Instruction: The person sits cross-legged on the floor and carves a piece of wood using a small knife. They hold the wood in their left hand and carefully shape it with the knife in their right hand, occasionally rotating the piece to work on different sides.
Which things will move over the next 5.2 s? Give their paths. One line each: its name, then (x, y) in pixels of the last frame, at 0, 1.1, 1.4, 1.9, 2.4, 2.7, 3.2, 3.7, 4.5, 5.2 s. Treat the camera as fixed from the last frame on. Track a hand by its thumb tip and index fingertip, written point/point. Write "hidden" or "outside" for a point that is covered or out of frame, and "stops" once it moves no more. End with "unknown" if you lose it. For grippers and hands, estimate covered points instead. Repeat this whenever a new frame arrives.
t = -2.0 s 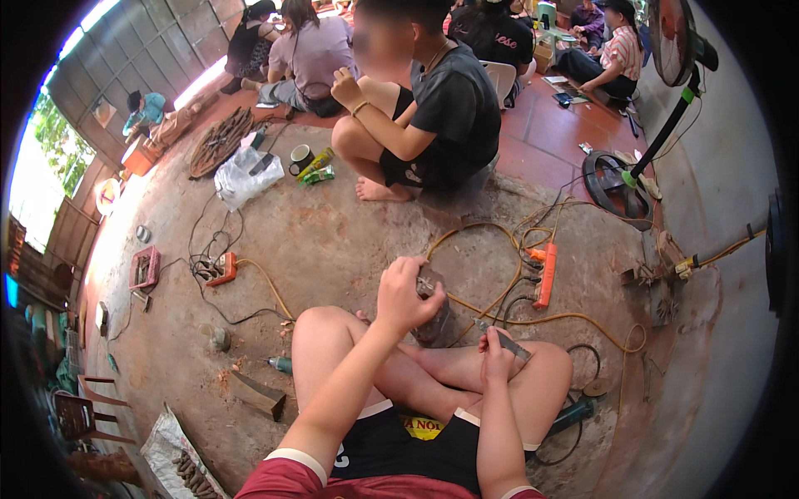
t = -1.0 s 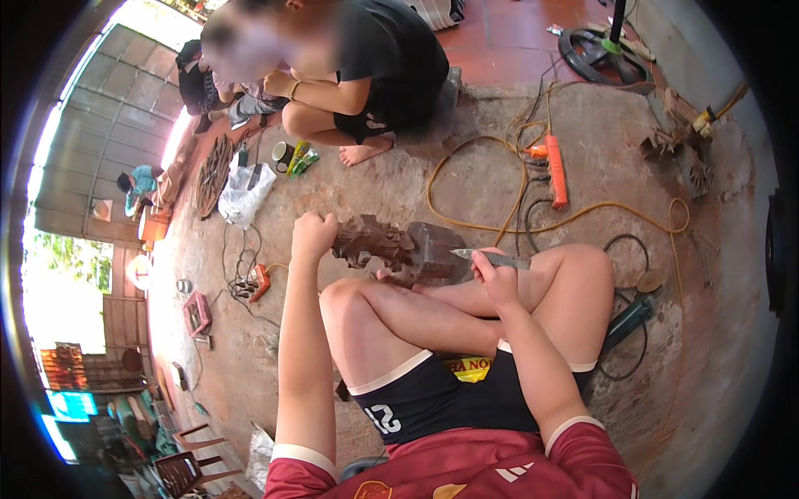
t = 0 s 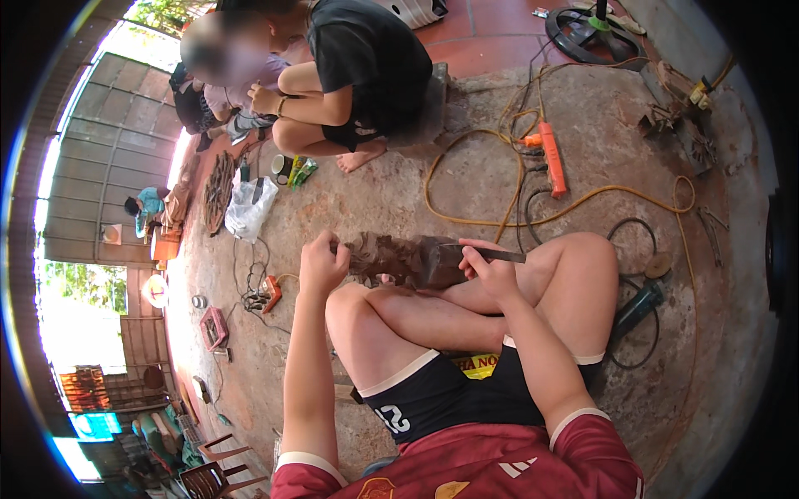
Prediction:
dark brown wooden carving: (404, 259) (457, 271) (461, 275) (464, 272) (465, 271) (464, 267) (464, 264) (463, 267) (459, 281) (460, 280)
flat steel carving knife: (487, 253) (490, 266) (496, 275) (510, 272) (497, 287) (483, 292) (498, 288) (496, 295) (506, 272) (507, 272)
left hand: (341, 244)/(337, 245) (444, 304)/(438, 302) (454, 317)/(451, 313) (457, 309)/(451, 307) (455, 304)/(448, 303) (449, 298)/(446, 292) (447, 289)/(443, 283) (448, 292)/(444, 286) (459, 303)/(440, 288) (459, 305)/(441, 295)
right hand: (464, 248)/(458, 241) (469, 270)/(464, 268) (471, 278)/(470, 279) (483, 274)/(480, 271) (472, 289)/(471, 283) (470, 285)/(471, 275) (472, 279)/(475, 275) (473, 283)/(475, 281) (480, 272)/(474, 272) (484, 270)/(486, 279)

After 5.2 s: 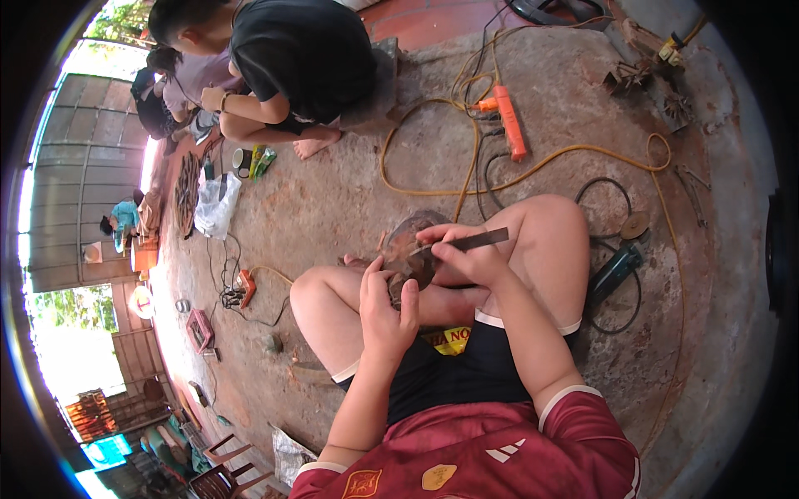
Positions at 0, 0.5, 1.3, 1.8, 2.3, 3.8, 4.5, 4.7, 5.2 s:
flat steel carving knife: (462, 243) (468, 234) (466, 242) (469, 237) (473, 234) (471, 241) (457, 230) (459, 231) (464, 223)
right hand: (437, 243)/(440, 252) (441, 235)/(449, 245) (444, 246)/(455, 254) (444, 243)/(454, 251) (444, 240)/(455, 249) (446, 246)/(460, 253) (440, 237)/(434, 232) stops

